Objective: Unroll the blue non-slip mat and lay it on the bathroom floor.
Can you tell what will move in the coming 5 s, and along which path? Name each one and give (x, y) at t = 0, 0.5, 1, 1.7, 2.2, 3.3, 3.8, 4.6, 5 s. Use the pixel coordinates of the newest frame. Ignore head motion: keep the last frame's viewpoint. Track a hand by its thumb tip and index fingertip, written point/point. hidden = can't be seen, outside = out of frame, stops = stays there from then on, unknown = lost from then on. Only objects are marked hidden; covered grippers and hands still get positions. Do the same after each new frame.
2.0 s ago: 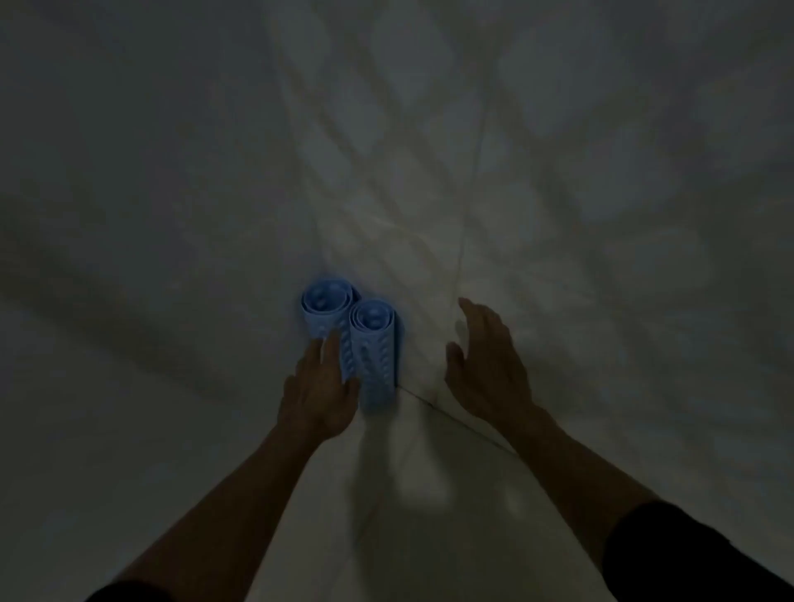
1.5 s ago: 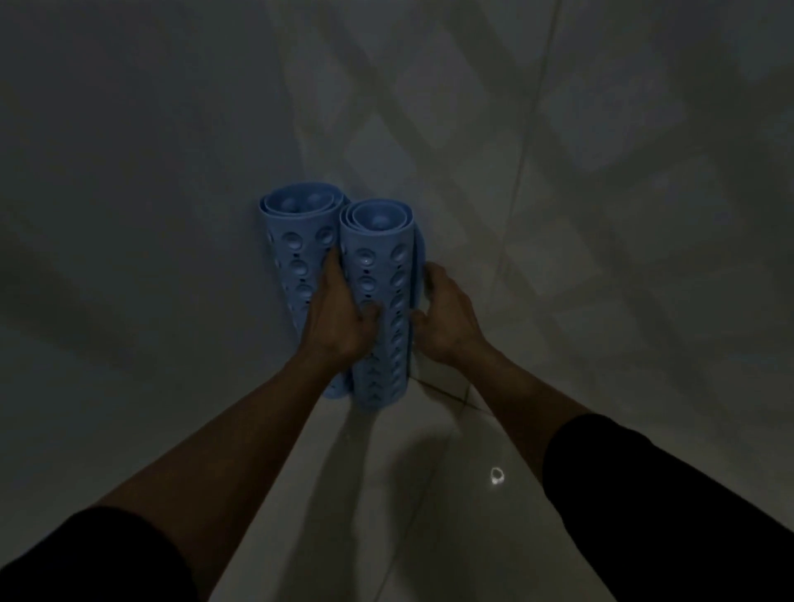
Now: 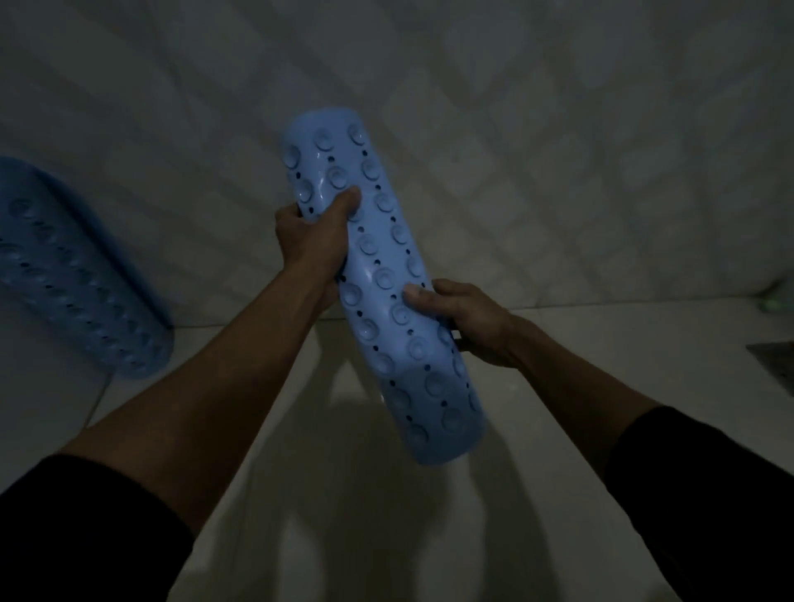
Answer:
blue non-slip mat: (378, 283) (641, 367) (724, 420) (665, 423) (637, 433) (562, 436) (548, 448) (523, 455) (510, 452)
left hand: (361, 198)/(346, 201) (607, 327)/(582, 328) (722, 413)/(685, 405) (637, 426)/(638, 435) (602, 448)/(583, 439) (483, 452)/(482, 465) (437, 474)/(434, 473) (354, 499)/(332, 474) (346, 476)/(327, 439)
right hand: (400, 293)/(400, 302) (652, 352)/(622, 353) (728, 386)/(677, 388) (657, 401)/(650, 386) (601, 434)/(605, 406) (493, 442)/(507, 410) (461, 462)/(469, 437) (385, 485)/(377, 448) (384, 442)/(381, 412)

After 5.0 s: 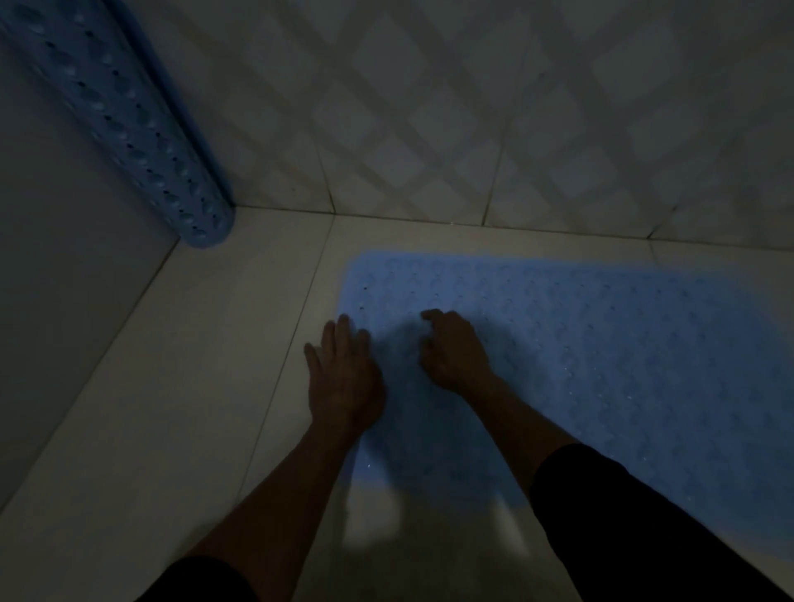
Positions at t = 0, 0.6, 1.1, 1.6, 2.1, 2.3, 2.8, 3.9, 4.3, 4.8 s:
blue non-slip mat: (571, 379) (541, 359) stops
left hand: (378, 366)/(363, 328) (412, 306)/(404, 272) (411, 300)/(408, 267) (517, 344)/(500, 307) (653, 327)/(648, 290) (654, 329)/(647, 293) (648, 326)/(642, 292) (664, 421)/(657, 376) (489, 411)/(467, 363) (402, 379)/(387, 340)
right hand: (423, 342)/(425, 314) (428, 305)/(440, 268) (431, 298)/(441, 266) (549, 345)/(566, 307) (673, 319)/(703, 290) (676, 321)/(703, 295) (673, 319)/(695, 295) (712, 414)/(737, 389) (539, 421)/(559, 375) (428, 374)/(442, 332)

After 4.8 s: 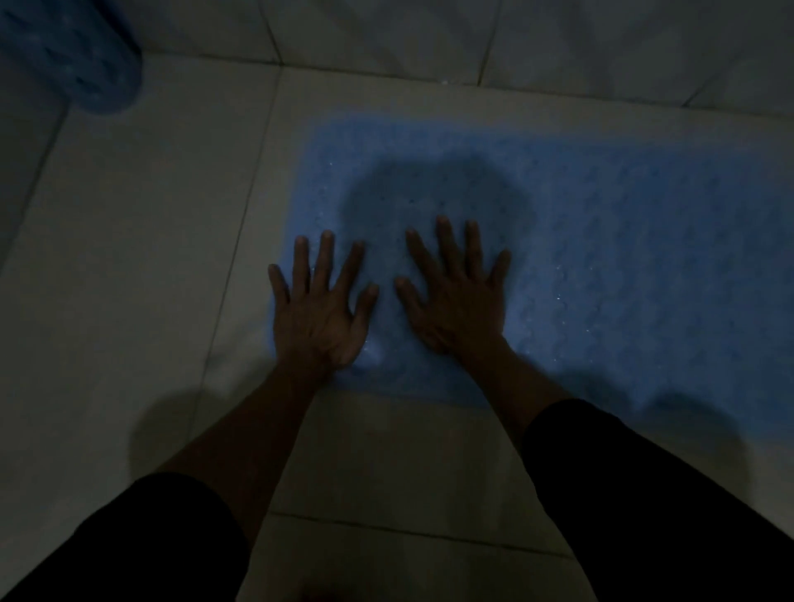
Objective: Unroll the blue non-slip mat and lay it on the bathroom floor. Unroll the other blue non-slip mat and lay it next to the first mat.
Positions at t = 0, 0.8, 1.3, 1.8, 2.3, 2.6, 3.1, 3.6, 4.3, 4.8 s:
blue non-slip mat: (77, 52) (77, 52) (77, 52) outside outside outside outside outside (551, 247) (378, 370)
left hand: (371, 288)/(352, 241) (366, 291)/(354, 257) (187, 116)/(175, 97) outside outside outside unknown
right hand: (402, 281)/(419, 230) (400, 272)/(412, 240) (257, 75)/(275, 21) outside outside outside unknown

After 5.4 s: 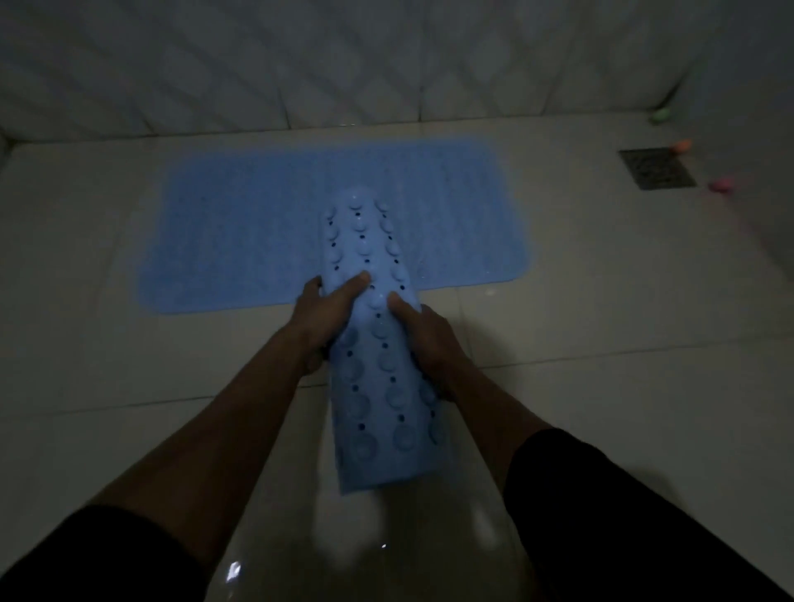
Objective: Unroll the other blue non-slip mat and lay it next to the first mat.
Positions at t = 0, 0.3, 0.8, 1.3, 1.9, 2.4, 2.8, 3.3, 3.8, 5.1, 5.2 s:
blue non-slip mat: (378, 338) (464, 391) (528, 406) (514, 415) (484, 426) (482, 420) (449, 435) (415, 443) (387, 431) (347, 432) (347, 432)
left hand: (373, 271)/(350, 275) (462, 325)/(445, 325) (534, 353)/(504, 350) (495, 356)/(454, 354) (443, 375)/(419, 375) (437, 376)/(429, 379) (376, 368)/(376, 375) (285, 376)/(295, 386) (225, 387)/(244, 396) (204, 403)/(175, 368) (206, 403)/(176, 367)
right hand: (383, 294)/(378, 304) (476, 347)/(472, 359) (553, 370)/(559, 369) (563, 372)/(556, 373) (499, 383)/(508, 366) (493, 377)/(500, 361) (414, 382)/(434, 358) (340, 375)/(364, 357) (267, 378)/(290, 363) (237, 390)/(248, 339) (238, 389)/(253, 339)

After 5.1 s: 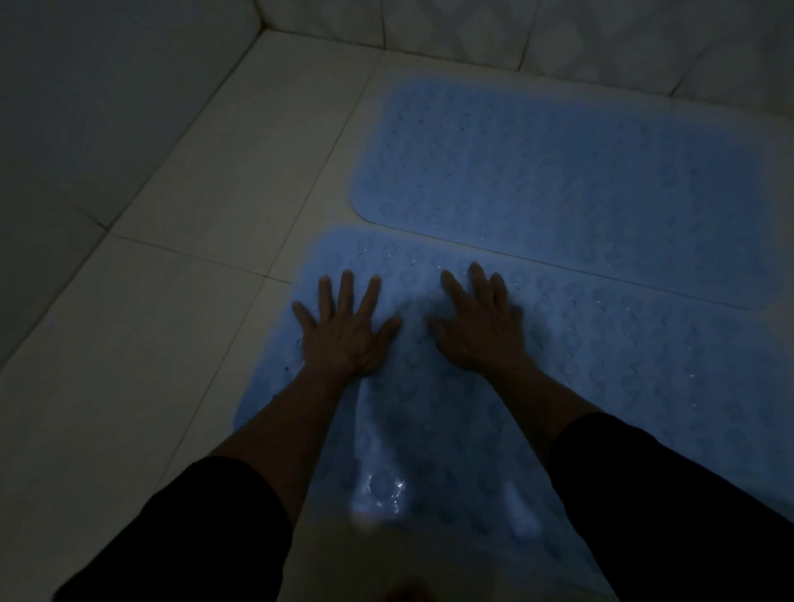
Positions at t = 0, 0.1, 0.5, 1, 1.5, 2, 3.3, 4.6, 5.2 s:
left hand: (396, 315)/(373, 273) (398, 316)/(375, 273) (400, 310)/(381, 268) (401, 300)/(391, 258) (388, 313)/(362, 270) (350, 391)/(327, 343) (641, 480)/(612, 414) (652, 307)/(629, 258) (654, 305)/(637, 266)
right hand: (430, 314)/(448, 270) (430, 314)/(451, 271) (435, 311)/(454, 270) (416, 311)/(432, 265) (417, 309)/(429, 269) (369, 421)/(382, 361) (678, 483)/(707, 447) (680, 311)/(710, 278) (681, 310)/(697, 283)

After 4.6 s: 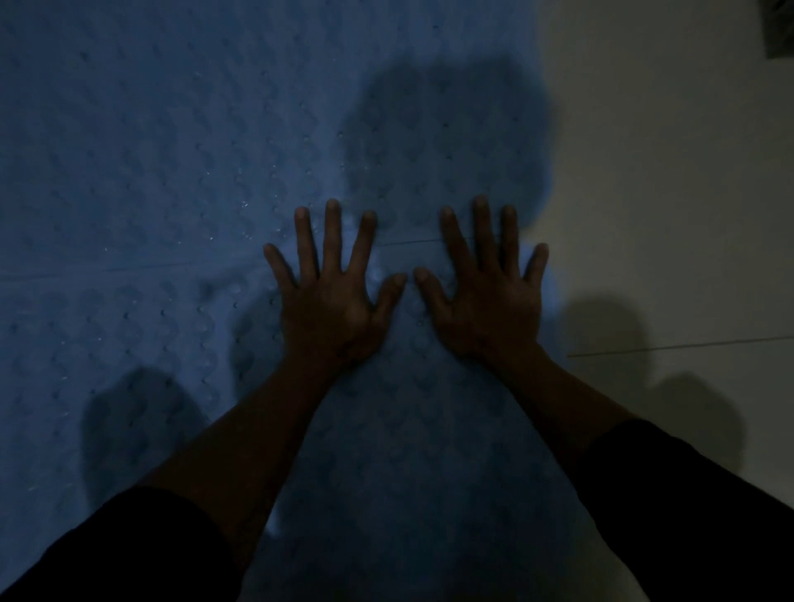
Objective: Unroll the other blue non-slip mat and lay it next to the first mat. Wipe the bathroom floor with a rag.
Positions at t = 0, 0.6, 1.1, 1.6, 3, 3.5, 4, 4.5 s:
left hand: (397, 276)/(360, 214) (396, 275)/(373, 221) (338, 391)/(306, 311) unknown
right hand: (426, 272)/(458, 213) (430, 269)/(449, 218) (446, 394)/(457, 326) unknown

